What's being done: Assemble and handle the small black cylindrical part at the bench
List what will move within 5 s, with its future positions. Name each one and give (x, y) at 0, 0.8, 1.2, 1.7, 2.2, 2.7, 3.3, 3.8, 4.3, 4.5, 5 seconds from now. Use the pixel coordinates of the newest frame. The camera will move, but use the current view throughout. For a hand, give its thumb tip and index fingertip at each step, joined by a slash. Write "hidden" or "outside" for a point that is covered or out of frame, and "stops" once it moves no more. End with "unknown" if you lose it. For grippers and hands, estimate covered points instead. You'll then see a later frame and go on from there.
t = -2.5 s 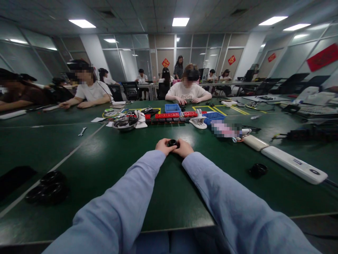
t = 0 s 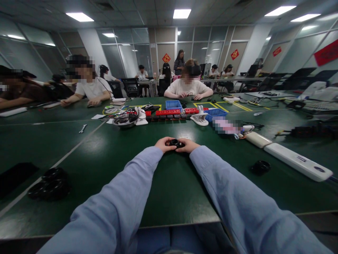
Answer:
right hand: (176, 151)/(174, 145) (176, 151)/(176, 145) (173, 147)/(177, 140) (176, 152)/(173, 144) (176, 152)/(174, 145) (174, 146)/(178, 143) (177, 138)/(180, 132) (172, 141)/(177, 138) (174, 145)/(173, 139) (176, 145)/(173, 138) (172, 145)/(176, 136)

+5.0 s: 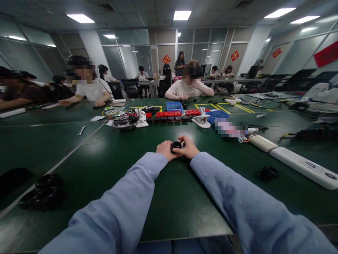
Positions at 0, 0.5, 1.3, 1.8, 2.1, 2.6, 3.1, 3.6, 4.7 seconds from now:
left hand: (181, 154)/(173, 146) (180, 154)/(173, 148) (177, 153)/(176, 143) (180, 151)/(174, 146) (179, 157)/(178, 149) (179, 158)/(178, 145) (182, 157)/(176, 149) (179, 161)/(179, 152) (180, 157)/(174, 150)
right hand: (173, 150)/(178, 139) (174, 149)/(177, 144) (178, 147)/(178, 140) (175, 147)/(179, 142) (180, 152)/(176, 144) (179, 153)/(177, 140) (175, 151)/(180, 146) (180, 155)/(175, 147) (177, 152)/(178, 145)

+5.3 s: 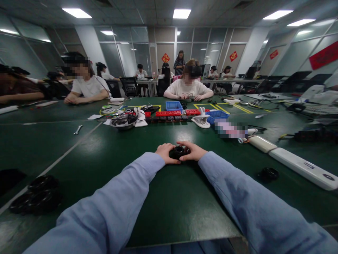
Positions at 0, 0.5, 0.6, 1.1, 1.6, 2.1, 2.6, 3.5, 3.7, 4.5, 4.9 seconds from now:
right hand: (180, 159)/(176, 143) (174, 154)/(179, 148) (176, 154)/(179, 147) (180, 156)/(175, 147) (175, 155)/(180, 147) (176, 154)/(177, 147) (179, 154)/(175, 145) (177, 154)/(177, 147) (178, 156)/(174, 147) (174, 154)/(180, 147) (177, 155)/(176, 146)

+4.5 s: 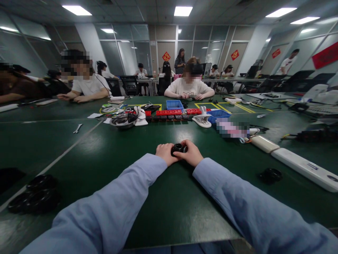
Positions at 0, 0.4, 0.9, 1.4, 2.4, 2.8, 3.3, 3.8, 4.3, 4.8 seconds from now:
black cylindrical ring: (179, 147) (179, 148) (180, 151) (179, 148) (181, 151) (180, 147) (181, 146) (188, 140) (186, 147) (186, 148)
left hand: (181, 158)/(174, 149) (180, 159)/(175, 152) (178, 162)/(177, 154) (185, 159)/(175, 147) (177, 162)/(177, 153) (179, 159)/(178, 146) (182, 157)/(176, 150) (176, 154)/(170, 146) stops
right hand: (175, 153)/(180, 146) (177, 154)/(177, 145) (179, 162)/(174, 146) (177, 152)/(182, 147) (182, 157)/(176, 148) (179, 153)/(178, 141) (177, 152)/(178, 144) (185, 144)/(185, 135) (184, 152)/(186, 141) (184, 145)/(188, 136)

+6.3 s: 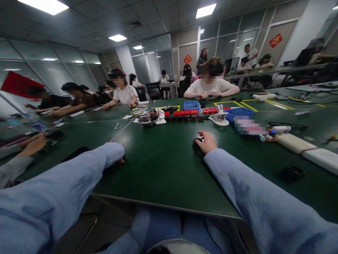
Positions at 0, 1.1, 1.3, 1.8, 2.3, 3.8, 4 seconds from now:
black cylindrical ring: (197, 143) (197, 143) (197, 143) (197, 143) (198, 142) (103, 143) (104, 146)
right hand: (196, 140)/(198, 133) (197, 139)/(198, 133) (205, 133)/(209, 126) (228, 123)/(237, 121) (213, 125)/(217, 120) (216, 135)/(217, 135) (216, 135)/(216, 136)

